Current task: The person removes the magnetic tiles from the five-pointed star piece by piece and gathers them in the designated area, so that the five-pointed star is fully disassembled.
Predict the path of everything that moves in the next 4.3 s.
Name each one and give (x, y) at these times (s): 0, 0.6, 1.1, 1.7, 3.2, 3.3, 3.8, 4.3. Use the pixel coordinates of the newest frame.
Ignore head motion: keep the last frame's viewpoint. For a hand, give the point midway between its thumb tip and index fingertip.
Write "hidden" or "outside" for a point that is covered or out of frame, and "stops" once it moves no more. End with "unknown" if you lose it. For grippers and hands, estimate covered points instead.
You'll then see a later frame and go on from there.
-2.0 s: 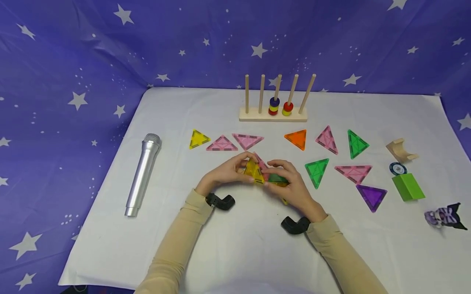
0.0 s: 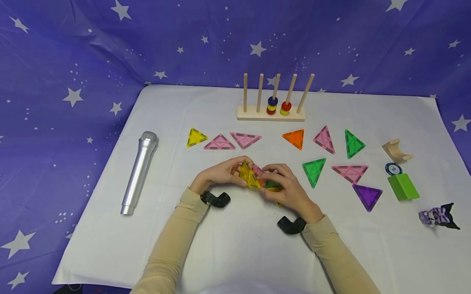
yellow triangular magnetic tile: (248, 175) (239, 171) (234, 171) stops
pink triangular magnetic tile: (258, 171) (259, 165) (260, 165) stops
left hand: (248, 178) (239, 171) (237, 168) (253, 164) (267, 170) stops
right hand: (259, 186) (262, 185) (264, 182) (264, 182) (268, 182) stops

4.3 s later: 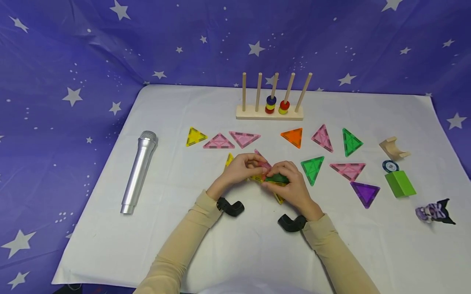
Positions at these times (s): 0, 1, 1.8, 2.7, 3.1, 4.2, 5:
pink triangular magnetic tile: (262, 161) (211, 165) (207, 168) stops
yellow triangular magnetic tile: (256, 177) (258, 180) (258, 180) (265, 172) (237, 163) (179, 166) (178, 169)
left hand: (264, 167) (212, 166) (238, 181) (262, 174) (235, 167) (188, 172) (265, 179)

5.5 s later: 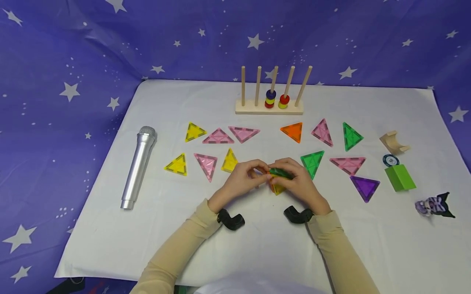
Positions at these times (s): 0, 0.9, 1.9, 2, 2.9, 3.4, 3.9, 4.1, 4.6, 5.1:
orange triangular magnetic tile: (268, 176) (268, 176) (262, 155) (266, 151) stops
yellow triangular magnetic tile: (277, 187) (276, 187) (276, 185) (277, 185) (277, 184) (275, 184) (265, 186) (262, 186) (261, 184) (253, 188)
green triangular magnetic tile: (280, 172) (280, 172) (281, 172) (281, 172) (280, 172) (281, 173) (277, 187) (274, 186) (277, 184) (285, 184)
left hand: (269, 175) (267, 173) (257, 154) (261, 150) (264, 179) (272, 184) (259, 179) (257, 176) (259, 181) (252, 185)
right hand: (269, 175) (270, 175) (271, 174) (271, 174) (271, 173) (270, 173) (271, 173) (272, 178) (271, 183) (280, 181)

